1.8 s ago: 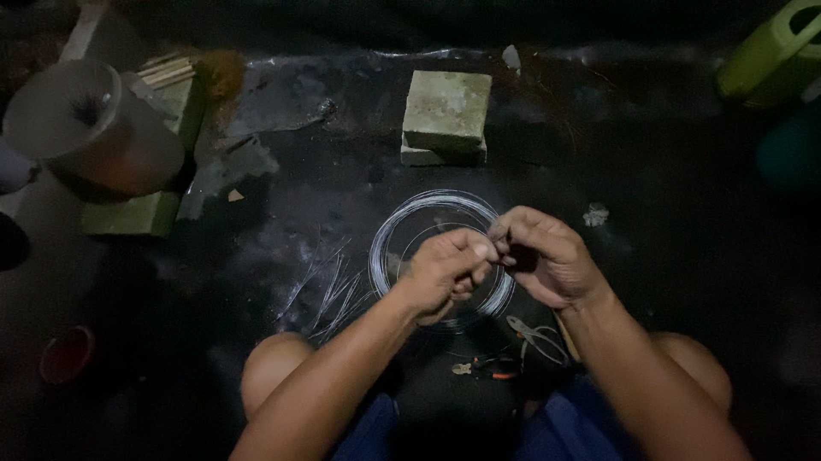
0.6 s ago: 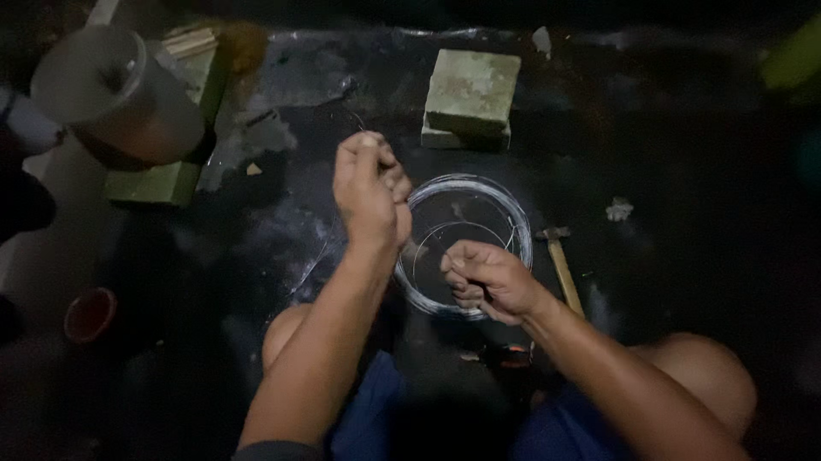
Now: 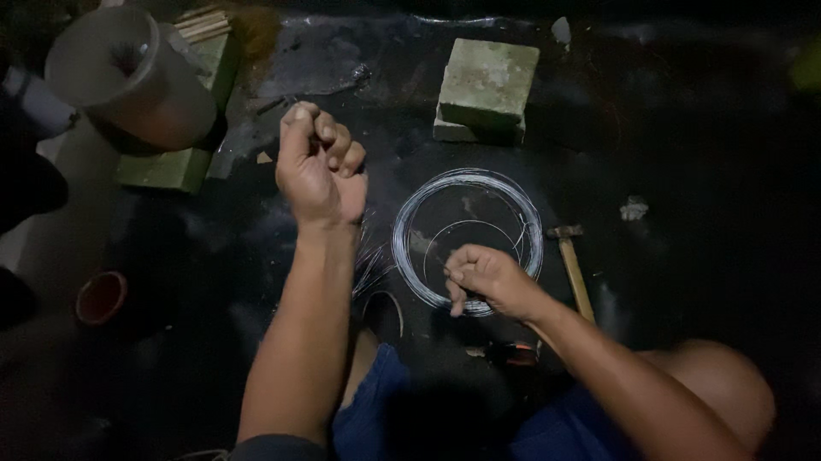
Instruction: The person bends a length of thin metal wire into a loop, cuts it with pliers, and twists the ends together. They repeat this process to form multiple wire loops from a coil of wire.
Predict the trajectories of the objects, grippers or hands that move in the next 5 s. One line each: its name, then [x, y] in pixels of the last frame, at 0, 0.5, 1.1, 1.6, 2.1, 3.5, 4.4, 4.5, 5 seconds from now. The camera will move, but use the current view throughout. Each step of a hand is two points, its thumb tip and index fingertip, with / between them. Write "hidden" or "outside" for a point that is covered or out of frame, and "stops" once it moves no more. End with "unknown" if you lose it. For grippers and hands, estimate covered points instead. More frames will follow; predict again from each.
length of thin metal wire: [378, 195] [375, 191] [452, 240] [504, 243] [504, 247] [509, 248] [459, 210] [453, 206] [421, 202]
left hand: [298, 110]/[310, 109] [283, 112]/[298, 116] [478, 263]/[499, 241] [501, 248]/[503, 243] [501, 249]/[502, 248] [501, 256]/[502, 254] [455, 166]/[457, 161] [442, 156]/[444, 153] [389, 137]/[394, 136]
right hand: [452, 271]/[448, 274] [461, 265]/[460, 271] [514, 250]/[509, 249] [531, 250]/[522, 236] [525, 252]/[515, 244] [529, 247]/[527, 242] [467, 252]/[464, 253] [464, 253]/[461, 251] [455, 258]/[448, 255]

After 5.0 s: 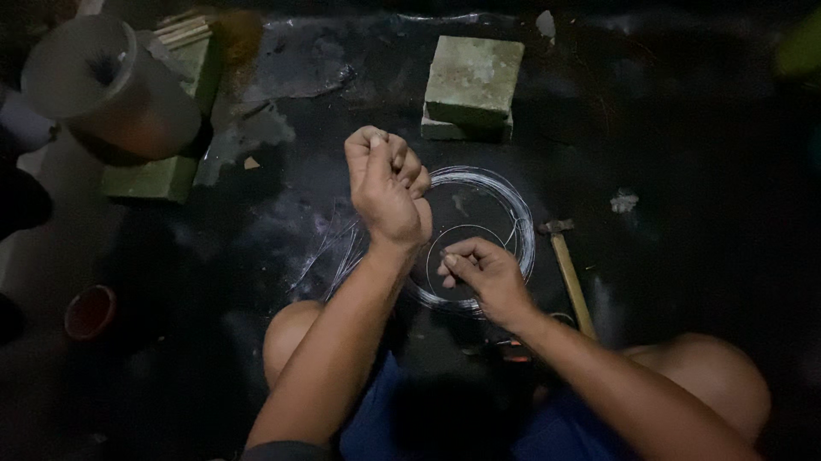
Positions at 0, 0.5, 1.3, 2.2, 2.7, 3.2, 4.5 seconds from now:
length of thin metal wire: [413, 202] [392, 204] [363, 191] [432, 257] [428, 246] [389, 225] [382, 211]
orange and black cutting pliers: [503, 351] [503, 351] [503, 351] [503, 351] [503, 351] [490, 350] [451, 253]
left hand: [378, 137]/[383, 137] [338, 121]/[353, 127] [265, 137]/[282, 135] [468, 275]/[481, 259] [454, 260]/[461, 245] [424, 215]/[431, 211] [419, 199]/[420, 198]
right hand: [450, 258]/[443, 255] [445, 269]/[438, 271] [466, 245]/[462, 252] [493, 261]/[494, 263] [506, 237]/[508, 224] [488, 367]/[498, 338] [455, 293]/[431, 258]

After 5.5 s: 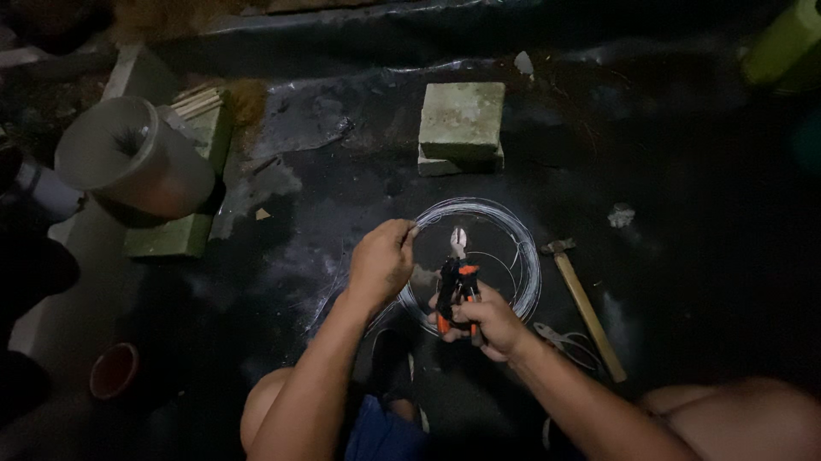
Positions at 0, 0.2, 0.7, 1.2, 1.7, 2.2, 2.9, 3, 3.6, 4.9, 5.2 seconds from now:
length of thin metal wire: [387, 243] [388, 244] [388, 245] [389, 247] [391, 249] [388, 253] [421, 254] [435, 250] [465, 254] [468, 244] [464, 251]
orange and black cutting pliers: [459, 278] [459, 279] [462, 278] [464, 279] [468, 278] [472, 275] [519, 366] stops
left hand: [414, 232]/[415, 227] [415, 233]/[416, 228] [416, 234]/[414, 232] [417, 234]/[414, 237] [420, 238]/[421, 236] [414, 232]/[418, 231] [445, 234]/[458, 238] [457, 239]/[468, 247] [488, 247]/[501, 261] [484, 241]/[485, 235] [477, 254]/[482, 232]
right hand: [458, 312]/[440, 297] [457, 312]/[438, 296] [458, 308]/[442, 289] [462, 310]/[443, 276] [465, 311]/[449, 295] [464, 294]/[464, 278] [460, 273]/[458, 258] [475, 253]/[469, 233] [495, 233]/[492, 238] [524, 237]/[510, 239] [522, 243]/[517, 255]

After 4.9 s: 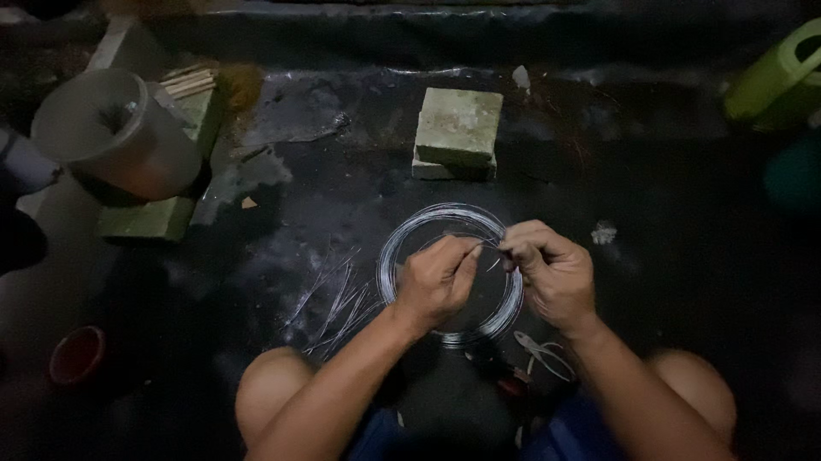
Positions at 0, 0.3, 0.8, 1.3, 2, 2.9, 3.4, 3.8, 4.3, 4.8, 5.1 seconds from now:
length of thin metal wire: [462, 252] [457, 260] [464, 266] [464, 271] [488, 296] [473, 286] [462, 268] [455, 264] [458, 268] [458, 280] [466, 301]
left hand: [477, 251]/[479, 245] [470, 263]/[476, 242] [468, 277]/[482, 250] [472, 279]/[488, 257] [508, 299]/[521, 295] [495, 289]/[506, 286] [485, 261]/[493, 269] [473, 256]/[477, 258] [478, 258]/[475, 254] [491, 291]/[494, 282] [497, 315]/[500, 306]
right hand: [516, 250]/[503, 250] [514, 255]/[508, 267] [507, 274]/[507, 284] [512, 267]/[514, 282] [533, 255]/[523, 273] [488, 271]/[475, 272] [501, 265]/[498, 252] [489, 269]/[482, 255] [490, 275]/[486, 265] [513, 283]/[511, 274] [517, 293]/[513, 289]

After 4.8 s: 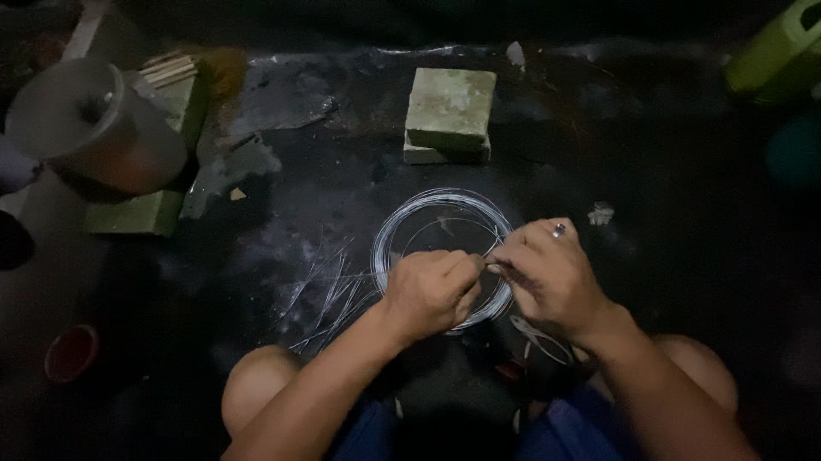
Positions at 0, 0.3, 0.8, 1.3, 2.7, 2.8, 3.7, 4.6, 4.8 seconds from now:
length of thin metal wire: [443, 266] [451, 287] [440, 272] [440, 272] [434, 276] [437, 275] [442, 293] [444, 272] [442, 272]
left hand: [476, 277]/[477, 268] [481, 301]/[484, 291] [458, 270]/[460, 266] [465, 279]/[465, 270] [460, 274]/[462, 273] [461, 272]/[461, 271] [467, 296]/[470, 295] [465, 266]/[466, 268] [467, 265]/[467, 270]
right hand: [497, 269]/[494, 259] [501, 277]/[497, 274] [471, 265]/[465, 269] [498, 281]/[489, 270] [473, 276]/[463, 279] [479, 281]/[470, 284] [472, 276]/[474, 286] [480, 272]/[474, 268] [476, 270]/[472, 269]

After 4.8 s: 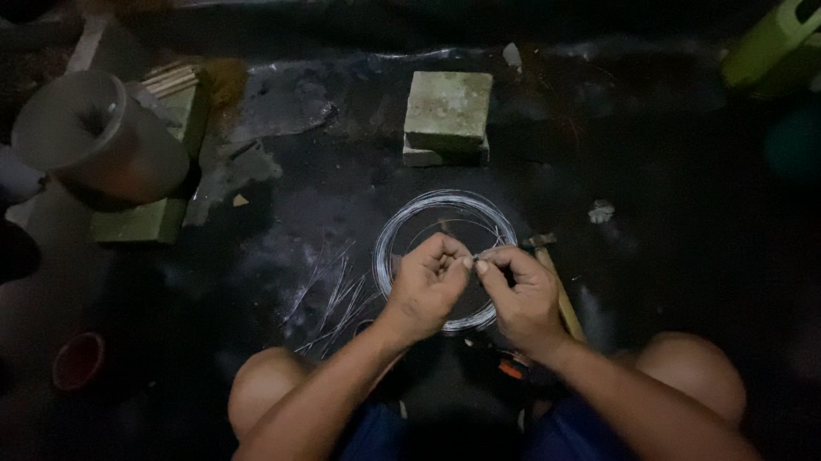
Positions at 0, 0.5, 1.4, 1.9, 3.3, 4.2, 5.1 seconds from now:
length of thin metal wire: [446, 269] [422, 270] [438, 275] [438, 277] [445, 277] [443, 280] [449, 284]
left hand: [471, 261]/[471, 266] [474, 270]/[465, 271] [476, 289]/[473, 281] [481, 286]/[468, 281] [467, 276]/[471, 259] [468, 279]/[467, 279] [478, 288]/[468, 281]
right hand: [480, 266]/[476, 265] [482, 267]/[480, 266] [488, 272]/[487, 280] [486, 272]/[482, 282] [485, 262]/[477, 269] [475, 271]/[474, 275] [479, 276]/[478, 283]

